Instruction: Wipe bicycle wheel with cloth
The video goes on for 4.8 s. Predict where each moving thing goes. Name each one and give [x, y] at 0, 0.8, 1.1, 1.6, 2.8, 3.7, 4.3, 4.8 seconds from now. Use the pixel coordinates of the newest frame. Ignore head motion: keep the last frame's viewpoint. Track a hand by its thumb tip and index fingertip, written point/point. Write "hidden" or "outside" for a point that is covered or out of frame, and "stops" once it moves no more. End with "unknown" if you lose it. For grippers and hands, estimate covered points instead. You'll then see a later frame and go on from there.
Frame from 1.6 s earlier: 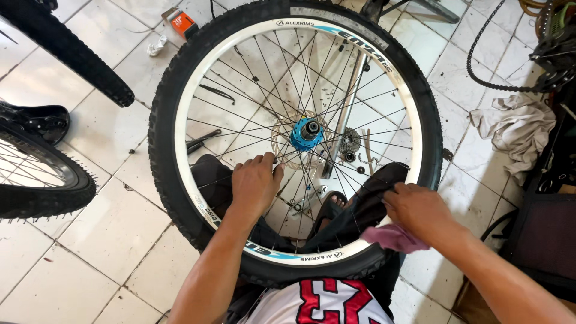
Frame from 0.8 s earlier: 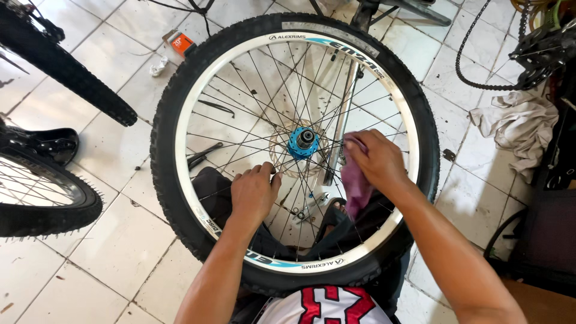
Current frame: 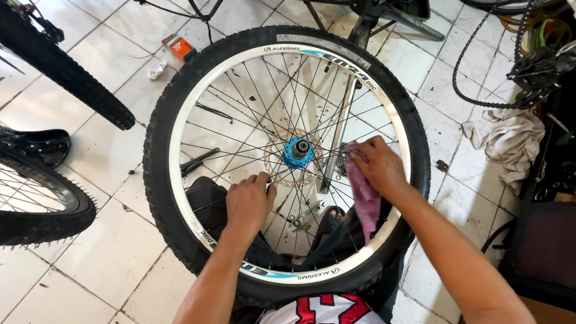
purple cloth: [363, 189] [382, 185] [355, 194] [387, 208] [374, 197] [359, 148] [343, 154] [347, 137]
left hand: [274, 186]/[267, 182] [273, 186]/[266, 180] [274, 186]/[266, 180] [276, 185]/[270, 180] [270, 182]/[264, 184] [268, 180]/[261, 181] [272, 130]/[261, 116] [284, 137]/[275, 139]
right hand: [352, 157]/[355, 151] [383, 149]/[386, 145] [349, 167]/[357, 162] [394, 184]/[401, 182] [389, 187]/[393, 173] [370, 112]/[366, 103] [347, 123]/[355, 111] [340, 123]/[337, 112]

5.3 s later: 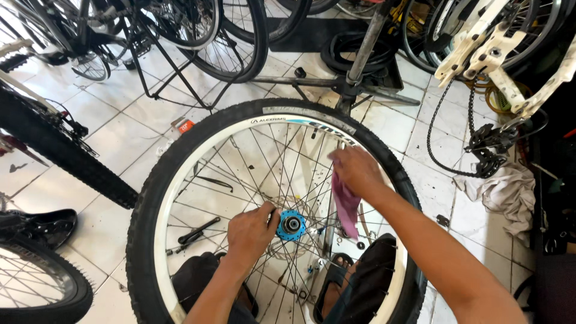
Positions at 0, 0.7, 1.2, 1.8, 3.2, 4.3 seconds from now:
purple cloth: [346, 200] [342, 196] [349, 201] [341, 205] [335, 207] [336, 208]
left hand: [279, 213]/[270, 217] [277, 216]/[270, 218] [301, 229]/[299, 213] [303, 237]/[301, 216] stops
right hand: [335, 164]/[334, 159] [353, 179]/[354, 168] [361, 180]/[360, 175] [345, 185]/[346, 174] [338, 188]/[338, 180] [336, 189]/[336, 180]

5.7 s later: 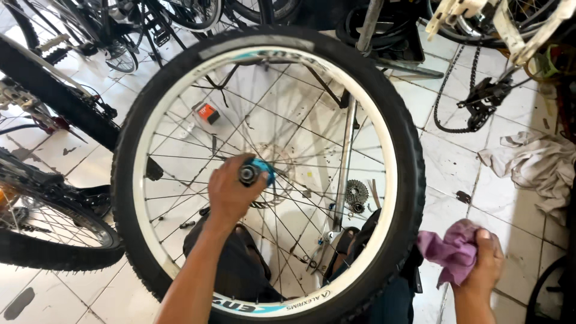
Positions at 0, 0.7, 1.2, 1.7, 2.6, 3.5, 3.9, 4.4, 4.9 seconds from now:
bicycle wheel with white rim and blue hub: [261, 175] [195, 109] [290, 159] [321, 169] [326, 175] [292, 166] [283, 167] [290, 185] [301, 186]
purple cloth: [450, 251] [319, 254] [349, 274] [317, 254] [318, 257] [333, 240] [336, 232] [377, 242] [368, 240]
left hand: [265, 174]/[253, 158] [153, 97]/[182, 80] [269, 163]/[298, 153] [272, 167]/[296, 156] [298, 189]/[294, 159] [186, 183]/[211, 156] [126, 241]/[139, 210] [165, 256]/[157, 249] [193, 236]/[170, 217]
right hand: [481, 232]/[479, 234] [317, 221]/[314, 203] [326, 233]/[333, 225] [315, 213]/[310, 214] [334, 232]/[315, 213] [331, 211]/[331, 196] [319, 197]/[331, 208] [323, 219]/[339, 223] [334, 228]/[345, 222]

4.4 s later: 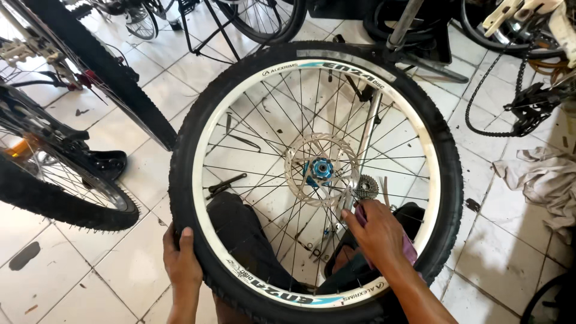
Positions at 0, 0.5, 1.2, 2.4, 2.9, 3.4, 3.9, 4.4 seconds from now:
bicycle wheel with white rim and blue hub: [317, 174] [328, 176] [333, 173] [327, 172] stops
purple cloth: [400, 241] [388, 238] [400, 223] [371, 233] [360, 238] [362, 246] [354, 159] [348, 172]
left hand: [187, 230]/[177, 222] [218, 213]/[196, 191] [311, 162]/[311, 144] [364, 238]/[361, 215] [355, 226]/[353, 216] [357, 240]/[369, 221] [312, 157]/[300, 144] [301, 158]/[290, 170]
right hand: [346, 212]/[361, 218] [355, 222]/[365, 218] [400, 202]/[403, 194] [375, 218]/[385, 209] [371, 223]/[360, 227] [362, 235]/[356, 211] [354, 159]/[356, 155] [347, 170]/[353, 170]

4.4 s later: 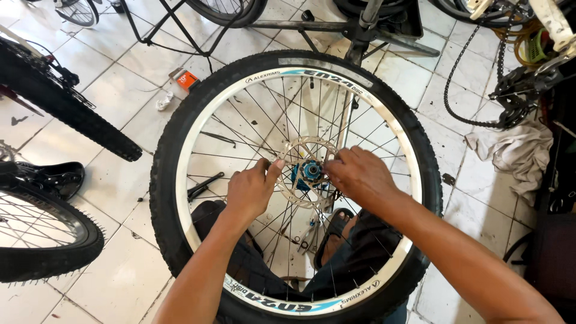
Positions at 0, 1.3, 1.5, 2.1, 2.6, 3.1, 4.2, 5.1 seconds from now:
purple cloth: [329, 169] [300, 159] [294, 159] [301, 152] [310, 153] [319, 155] [305, 176] [344, 167]
left hand: [278, 161]/[268, 172] [272, 153]/[273, 171] [271, 155]/[272, 173] [267, 159]/[270, 169] [264, 160]/[270, 167] [263, 161]/[270, 167] [269, 160]/[272, 167] [268, 162]/[269, 171]
right hand: [329, 167]/[335, 167] [297, 159]/[301, 154] [294, 158]/[297, 157] [298, 152]/[301, 147] [284, 155]/[288, 152] [319, 160]/[321, 157] [306, 181]/[311, 179] [341, 164]/[341, 158]

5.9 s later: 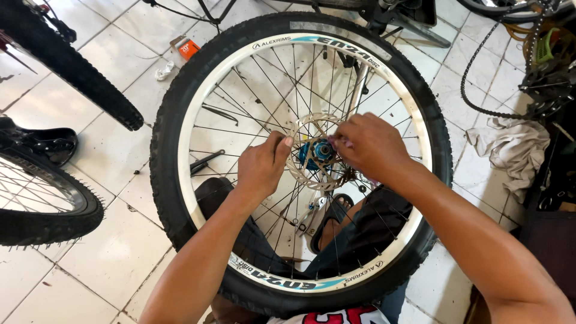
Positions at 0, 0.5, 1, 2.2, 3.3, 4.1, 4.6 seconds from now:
bicycle wheel with white rim and blue hub: [316, 154] [316, 155] [324, 154] [316, 158] [352, 114] [246, 135] [195, 160]
purple cloth: [338, 143] [396, 165] [412, 208] [396, 212] [385, 197] [337, 221] [324, 223]
left hand: [289, 140]/[285, 150] [288, 136]/[284, 147] [298, 135]/[291, 147] [291, 137]/[275, 146] [118, 137]/[48, 53] [204, 100]/[191, 44] [135, 134]/[92, 92]
right hand: [337, 147]/[340, 145] [390, 136]/[396, 131] [426, 187]/[427, 184] [385, 192]/[389, 186] [383, 167]/[384, 171] [331, 202]/[330, 201] [314, 208]/[313, 202]

